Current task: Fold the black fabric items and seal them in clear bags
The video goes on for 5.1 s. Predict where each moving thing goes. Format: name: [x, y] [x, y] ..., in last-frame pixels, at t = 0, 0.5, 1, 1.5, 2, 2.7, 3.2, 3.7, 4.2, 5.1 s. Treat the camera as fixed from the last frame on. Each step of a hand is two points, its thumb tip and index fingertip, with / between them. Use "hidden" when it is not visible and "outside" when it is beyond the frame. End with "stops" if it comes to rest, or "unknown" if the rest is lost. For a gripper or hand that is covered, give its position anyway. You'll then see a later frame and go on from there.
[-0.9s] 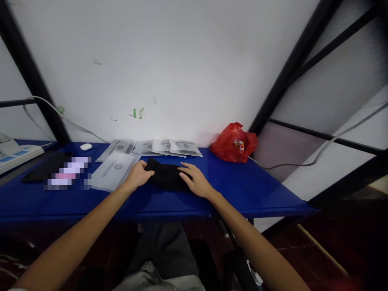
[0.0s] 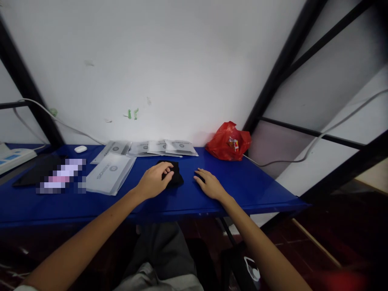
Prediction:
black fabric item: [172, 174] [171, 171] [170, 176] [169, 177] [170, 175] [171, 173] [171, 173] [178, 173] [201, 178] [201, 178]
frosted plastic bag with logo: [109, 174] [109, 174] [109, 174] [109, 174] [109, 174] [109, 174] [109, 174] [109, 172] [153, 168] [153, 167]
left hand: [172, 172]/[174, 168] [169, 179]/[172, 179] [165, 175]/[165, 166] [154, 168]/[151, 163] [148, 176]/[147, 170] [150, 178]/[148, 170] [142, 175]/[145, 174] [123, 177]/[125, 177] [148, 175]/[153, 177] [141, 173]/[146, 172]
right hand: [195, 177]/[194, 171] [183, 187]/[177, 183] [179, 180]/[172, 172] [171, 180]/[171, 178] [162, 180]/[165, 169] [167, 176]/[169, 166] [168, 176]/[169, 167] [175, 175]/[176, 166] [176, 184]/[168, 177] [173, 180]/[167, 177]

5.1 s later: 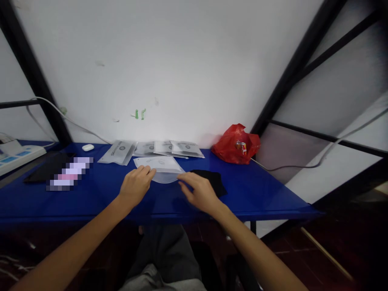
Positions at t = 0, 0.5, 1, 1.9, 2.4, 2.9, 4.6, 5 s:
black fabric item: [210, 181] [203, 182] [202, 179] [194, 179] [175, 179] [174, 182] hidden hidden
left hand: [148, 174]/[153, 173] [147, 172]/[151, 173] [150, 173]/[153, 174] [149, 173]/[150, 175] [158, 172]/[156, 178] [167, 173]/[168, 178] [155, 180]/[165, 178] [152, 180]/[160, 176]
right hand: [181, 182]/[175, 178] [204, 197]/[198, 178] [202, 188]/[197, 174] [207, 188]/[191, 173] [185, 186]/[171, 174] [177, 184]/[166, 177] unknown

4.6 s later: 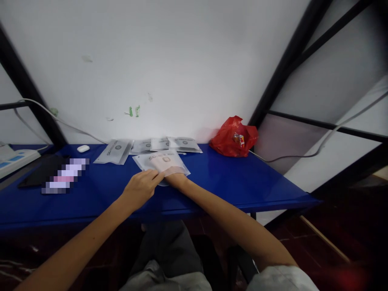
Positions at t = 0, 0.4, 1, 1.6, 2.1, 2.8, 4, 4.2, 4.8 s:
frosted plastic bag with logo: [162, 165] [163, 168] [162, 170] [163, 172] [160, 173] [155, 172] [157, 174] [157, 175] [158, 166]
left hand: [152, 178]/[162, 175] [149, 178]/[157, 174] [151, 185]/[158, 180] [142, 188]/[151, 186] [147, 176]/[149, 174] [151, 177]/[155, 180] [147, 179]/[153, 181] [147, 179]/[153, 182] [142, 174]/[145, 172]

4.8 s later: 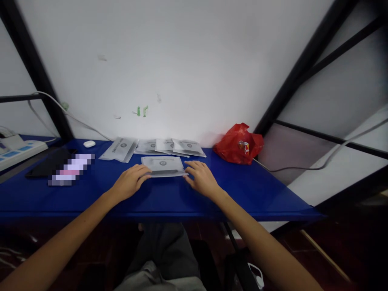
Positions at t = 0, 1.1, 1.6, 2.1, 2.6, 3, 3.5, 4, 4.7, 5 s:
frosted plastic bag with logo: [163, 167] [161, 174] [144, 182] [102, 186] [93, 180] [95, 180] [97, 178] stops
frosted plastic bag with logo: [189, 148] [189, 148] [189, 148] [189, 148] [189, 148] [189, 148] [189, 148] [187, 147] [185, 159] [172, 167]
left hand: [147, 174]/[150, 172] [175, 174]/[176, 169] [162, 181]/[161, 172] [122, 179]/[122, 171] [115, 173]/[115, 166] [118, 175]/[118, 167] [153, 170]/[151, 161] [163, 167]/[162, 162] [171, 172]/[175, 166] [162, 177]/[167, 179]
right hand: [186, 176]/[185, 173] [184, 165]/[186, 156] [185, 167]/[186, 161] [184, 169]/[185, 163] [184, 170]/[184, 165] [184, 170]/[183, 166] [184, 167]/[184, 162] [193, 157]/[189, 153] [189, 172]/[184, 171] [185, 181]/[180, 178]

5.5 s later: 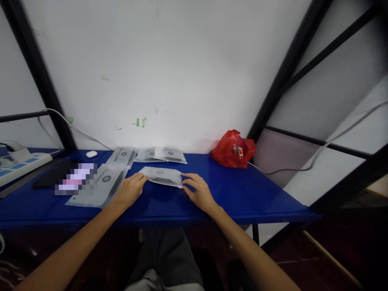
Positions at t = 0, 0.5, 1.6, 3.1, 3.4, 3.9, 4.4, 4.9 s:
frosted plastic bag with logo: [162, 176] [157, 174] [174, 169] [172, 186] [174, 191] [150, 177] [129, 174] [126, 172]
left hand: [142, 180]/[148, 180] [171, 186]/[172, 183] [151, 178]/[154, 181] [156, 169]/[154, 172] [151, 173]/[153, 176] [133, 155]/[134, 159] [139, 154]/[139, 153] [162, 176]/[162, 172]
right hand: [183, 185]/[181, 185] [181, 184]/[178, 185] [198, 178]/[193, 179] [177, 181]/[174, 174] [175, 182]/[173, 176] [187, 177]/[185, 176] [188, 170]/[189, 171] [194, 175]/[194, 170]

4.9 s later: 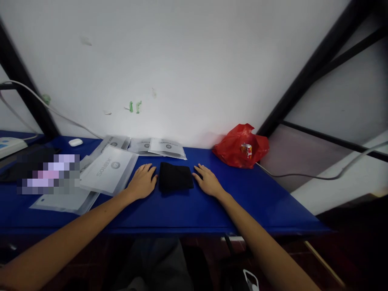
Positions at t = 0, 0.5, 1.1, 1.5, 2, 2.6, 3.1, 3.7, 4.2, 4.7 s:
black fabric item: [176, 177] [176, 177] [176, 175] [167, 172] [179, 181] [160, 185] [174, 185] [168, 186] [167, 182] [171, 176]
left hand: [156, 174]/[156, 168] [156, 176]/[156, 169] [184, 190]/[182, 181] [180, 187]/[173, 177] [181, 183]/[181, 185] [154, 180]/[148, 177] [150, 177]/[150, 170] [143, 177]/[143, 178] [145, 171]/[144, 175] [146, 164]/[148, 167]

